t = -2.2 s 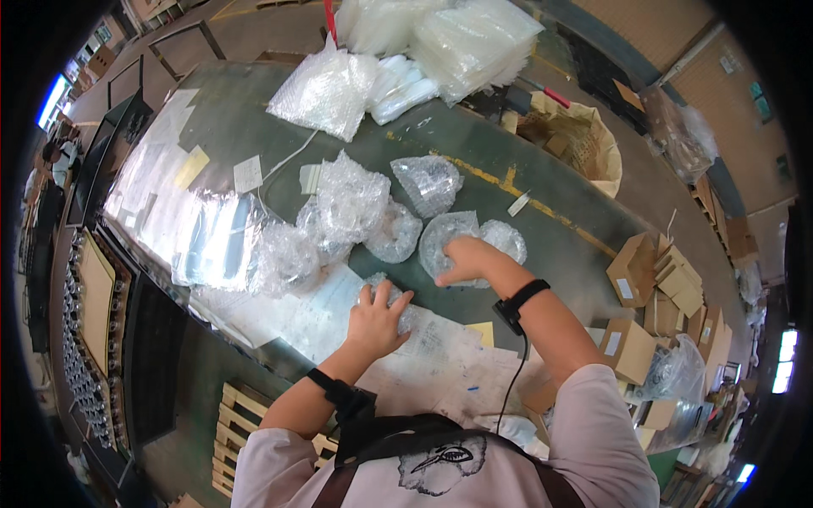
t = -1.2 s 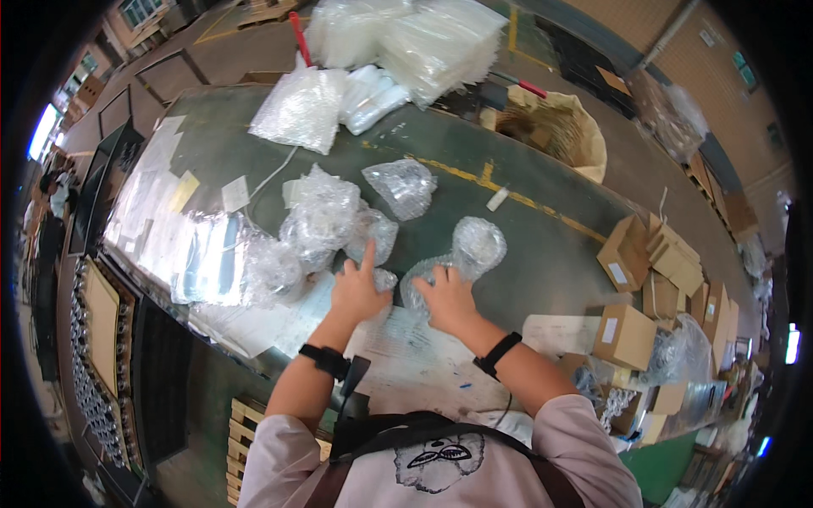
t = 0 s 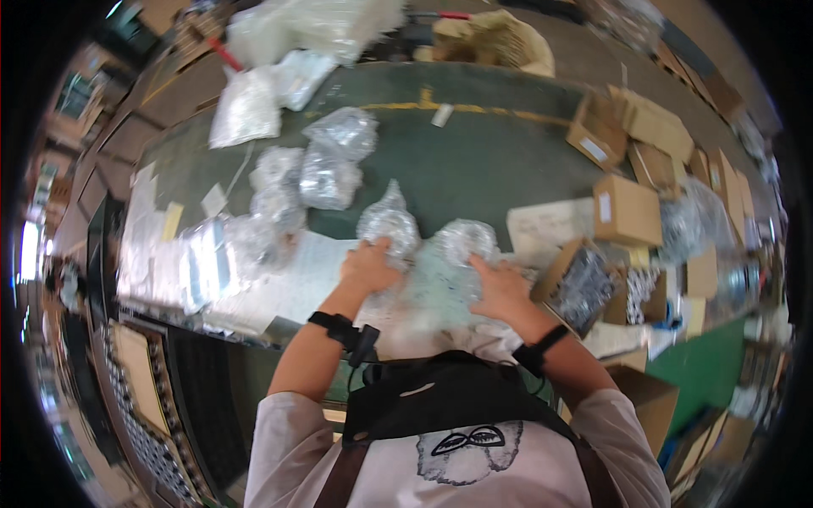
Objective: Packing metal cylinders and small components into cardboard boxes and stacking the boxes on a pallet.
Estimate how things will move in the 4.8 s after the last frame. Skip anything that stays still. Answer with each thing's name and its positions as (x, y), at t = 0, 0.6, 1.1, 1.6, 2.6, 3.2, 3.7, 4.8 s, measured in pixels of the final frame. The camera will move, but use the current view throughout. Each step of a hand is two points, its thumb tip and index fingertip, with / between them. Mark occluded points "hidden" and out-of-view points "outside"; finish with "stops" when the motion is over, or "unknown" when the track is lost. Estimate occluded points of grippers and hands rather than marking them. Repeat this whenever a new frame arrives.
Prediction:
pair of bubble-wrapped parts: (461, 254) (505, 284) (670, 467) (618, 390) stops
pair of bubble-wrapped parts: (387, 235) (368, 257) (520, 267) (648, 367) (634, 430) (602, 410) (605, 409) hidden
left hand: (398, 273)/(386, 244) (359, 258)/(364, 250) (500, 264)/(490, 241) (656, 375)/(637, 342) (641, 436)/(635, 427) (601, 424)/(604, 401) (609, 444)/(601, 431) (280, 244)/(244, 237)
right hand: (476, 308)/(476, 262) (499, 291)/(492, 265) (664, 481)/(670, 466) (610, 390)/(605, 385) (582, 438)/(580, 426) (591, 430)/(589, 424) (598, 420)/(594, 413) (622, 370)/(617, 358)

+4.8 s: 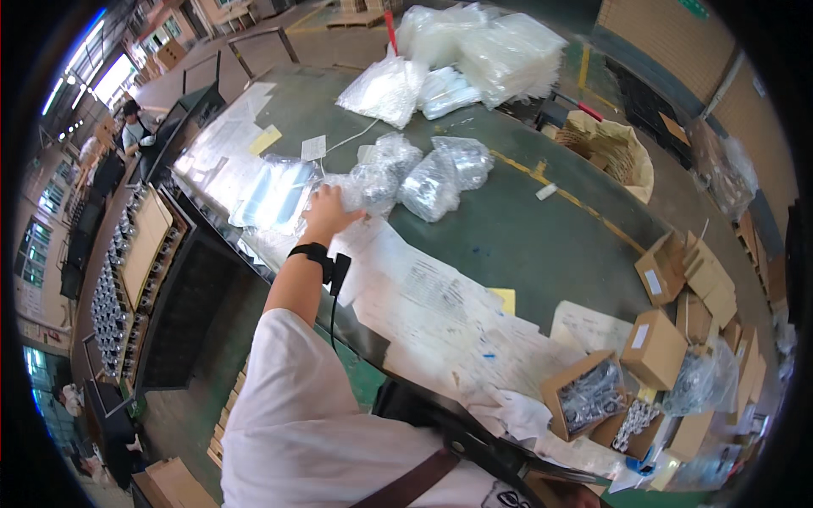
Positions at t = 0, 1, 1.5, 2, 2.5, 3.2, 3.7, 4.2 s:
bubble-wrapped part: (429, 189) (439, 209) (441, 235) (432, 235) (496, 414) outside outside hidden
bubble-wrapped part: (335, 197) (345, 217) (340, 206) (336, 201) (314, 195) (641, 479) outside hidden
left hand: (360, 214)/(333, 188) (342, 230)/(344, 229) (353, 219)/(343, 219) (362, 217)/(342, 189) (334, 211)/(327, 183) outside/(658, 446) outside outside/(596, 506)
right hand: (588, 484)/(588, 473) (443, 214)/(463, 196) (431, 262)/(453, 233) (438, 251)/(443, 204) (491, 442)/(508, 395) outside outside outside

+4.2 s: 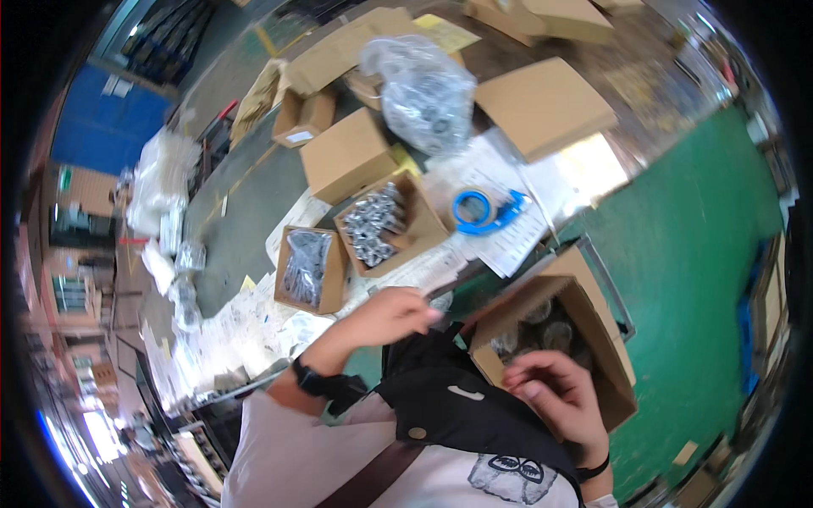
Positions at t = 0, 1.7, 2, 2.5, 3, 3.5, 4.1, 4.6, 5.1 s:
bunch of shiny metal cylinders: hidden (410, 224) (410, 220) (332, 237) (312, 274) (356, 276) (548, 369) (533, 381) (523, 379)
small bunch of shiny metal cylinders: hidden hidden hidden hidden (401, 218) (430, 216) hidden hidden hidden
left hand: (434, 321)/(427, 321) (368, 261)/(382, 260) (379, 247)/(394, 251) (327, 229)/(368, 216) (296, 270)/(342, 248) (339, 263)/(389, 252) (557, 379)/(571, 368) (545, 395)/(538, 394) (530, 391)/(524, 385)
right hand: (532, 386)/(526, 362) (399, 212)/(422, 201) (407, 212)/(422, 195) (335, 272)/(313, 242) (390, 234)/(396, 213) (432, 232)/(438, 201) (587, 384)/(592, 379) (577, 393)/(584, 393) (566, 401)/(565, 398)

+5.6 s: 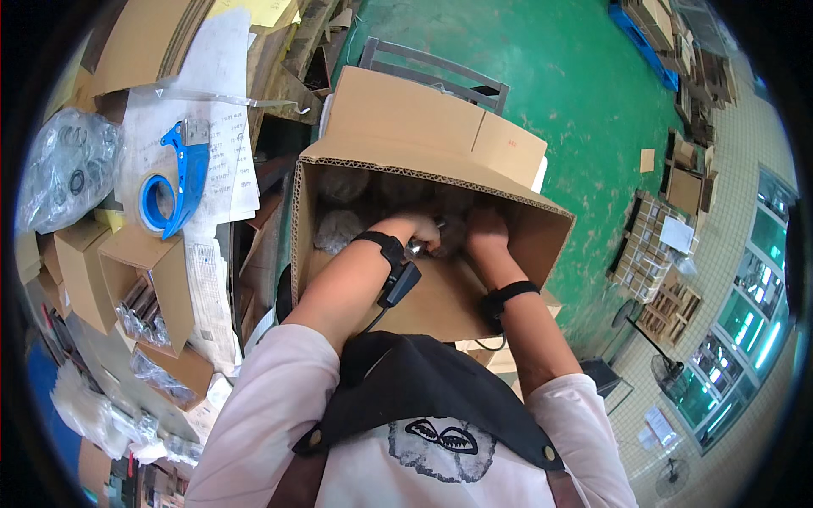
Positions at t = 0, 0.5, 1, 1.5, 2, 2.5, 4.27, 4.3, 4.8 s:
bunch of shiny metal cylinders: (420, 241) (419, 239) (407, 214) (398, 225) (383, 235) (375, 181) hidden hidden hidden
bunch of small plastic bags of rings: hidden hidden hidden hidden hidden hidden (157, 403) (157, 403) (160, 361)
left hand: (432, 254)/(429, 241) (425, 252)/(429, 236) (416, 191)/(415, 191) (407, 207)/(407, 206) (395, 238)/(389, 241) (381, 156)/(373, 152) (216, 372)/(217, 345) (201, 374)/(204, 351) (165, 352)/(164, 349)
right hand: (470, 224)/(472, 220) (466, 206)/(479, 192) (422, 199)/(425, 187) (436, 184)/(448, 179) (415, 211)/(424, 203) (416, 215)/(421, 202) (391, 249)/(377, 222) (388, 250)/(380, 225) (387, 310)/(380, 238)

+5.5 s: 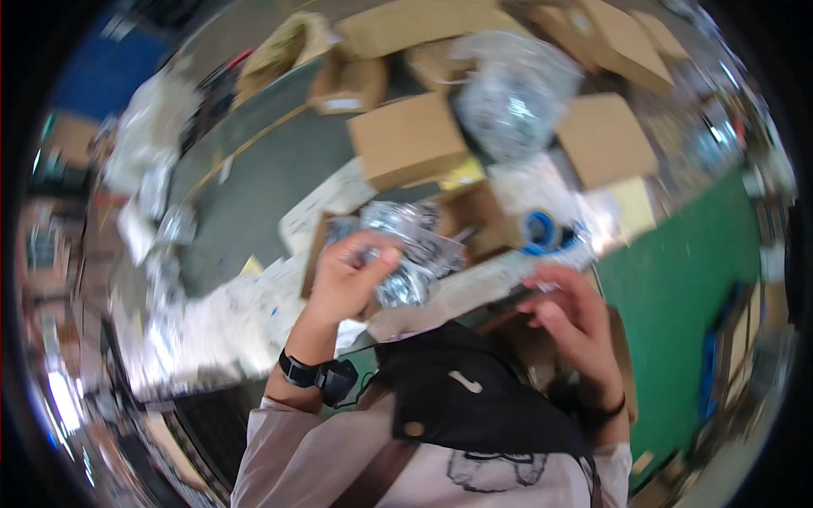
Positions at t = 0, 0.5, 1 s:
bunch of small plastic bags of rings: (404, 251) (596, 359) (590, 373)
left hand: (393, 255)/(396, 251) (587, 361)/(599, 335) (586, 381)/(587, 368)
right hand: (540, 311)/(539, 273) (588, 385)/(583, 387) (587, 385)/(586, 376)

